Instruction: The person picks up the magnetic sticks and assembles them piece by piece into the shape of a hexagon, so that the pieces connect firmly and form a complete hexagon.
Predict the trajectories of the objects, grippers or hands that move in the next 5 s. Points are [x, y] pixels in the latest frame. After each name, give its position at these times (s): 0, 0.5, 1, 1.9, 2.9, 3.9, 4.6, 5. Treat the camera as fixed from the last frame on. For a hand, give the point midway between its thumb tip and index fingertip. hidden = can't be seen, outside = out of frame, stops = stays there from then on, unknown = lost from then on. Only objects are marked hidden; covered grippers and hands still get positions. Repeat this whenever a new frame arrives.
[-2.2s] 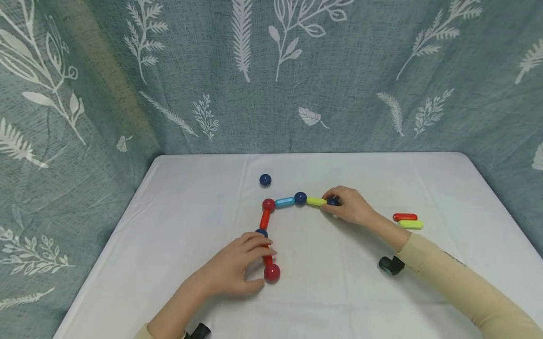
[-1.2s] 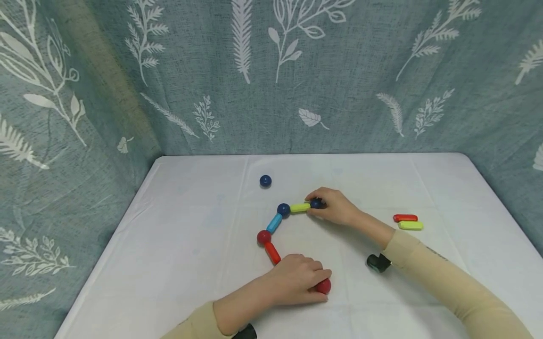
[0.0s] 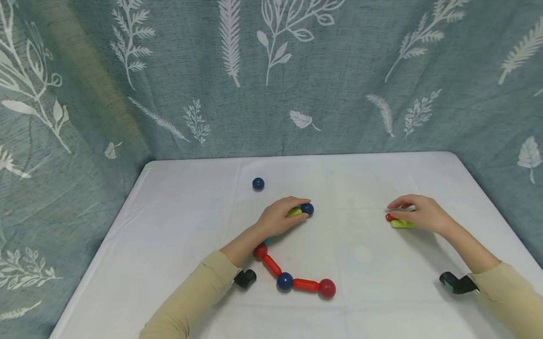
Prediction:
chain of magnetic sticks and balls: [260, 252] [259, 253] [258, 255] [256, 262] [249, 275] [246, 284] stops
red magnetic stick: [396, 216] [390, 210] [352, 209] [317, 209] [300, 211] [291, 214] stops
dark blue magnetic ball: [258, 184] [258, 184] [258, 184] [258, 184] [258, 184] [259, 184] [310, 202] [307, 206]
left hand: [297, 208] [295, 207] [293, 208] [289, 210] [283, 214] [276, 216] stops
right hand: [373, 209] [369, 211] [333, 210] [299, 209] [287, 212] [248, 186] [295, 199] [292, 204]

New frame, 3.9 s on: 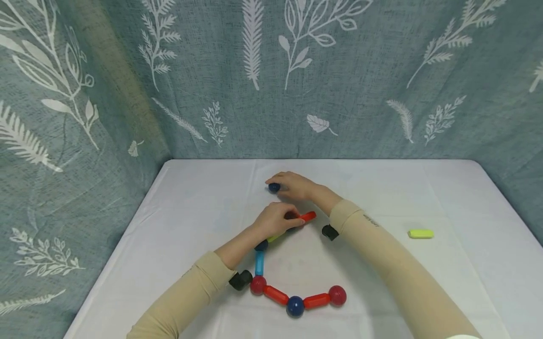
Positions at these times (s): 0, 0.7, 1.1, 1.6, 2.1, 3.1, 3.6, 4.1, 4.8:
chain of magnetic sticks and balls: [259, 285] [259, 284] [258, 285] [258, 284] [258, 284] [259, 285] [259, 285] [265, 287] [286, 210]
red magnetic stick: [306, 218] [307, 217] [307, 217] [307, 217] [310, 216] [310, 214] [310, 215] [306, 218] [345, 209]
dark blue magnetic ball: [274, 186] [324, 207] [322, 211] [322, 212] [323, 213] [323, 213] [323, 213] [322, 213] [362, 215]
yellow-green magnetic stick: [422, 234] [422, 234] [422, 234] [422, 234] [422, 234] [361, 222] [340, 220] [336, 218] [366, 231]
left hand: [290, 219] [291, 219] [291, 218] [299, 216] [309, 212] [309, 212] [309, 212] [324, 249] [306, 275]
right hand: [263, 188] [309, 203] [307, 208] [307, 210] [333, 213] [343, 222] [324, 218] [307, 212] [343, 216]

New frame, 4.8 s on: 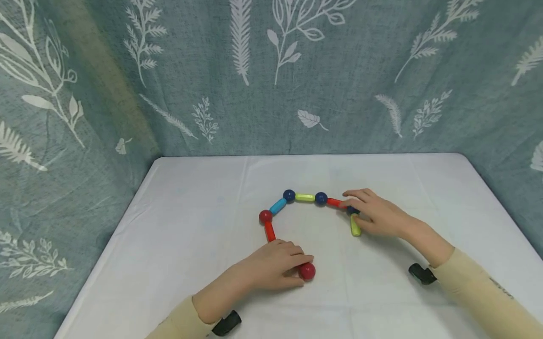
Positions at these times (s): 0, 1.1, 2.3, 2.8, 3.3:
chain of magnetic sticks and balls: [278, 206] [282, 206] [292, 202] stops
red magnetic stick: [336, 203] [330, 216] [338, 200] stops
yellow-green magnetic stick: [356, 225] [336, 240] [344, 229] [346, 229] [347, 225]
left hand: [298, 269] [281, 201] [283, 197] [279, 209] [280, 206]
right hand: [334, 211] [309, 212] [317, 192] [332, 208] [333, 205]

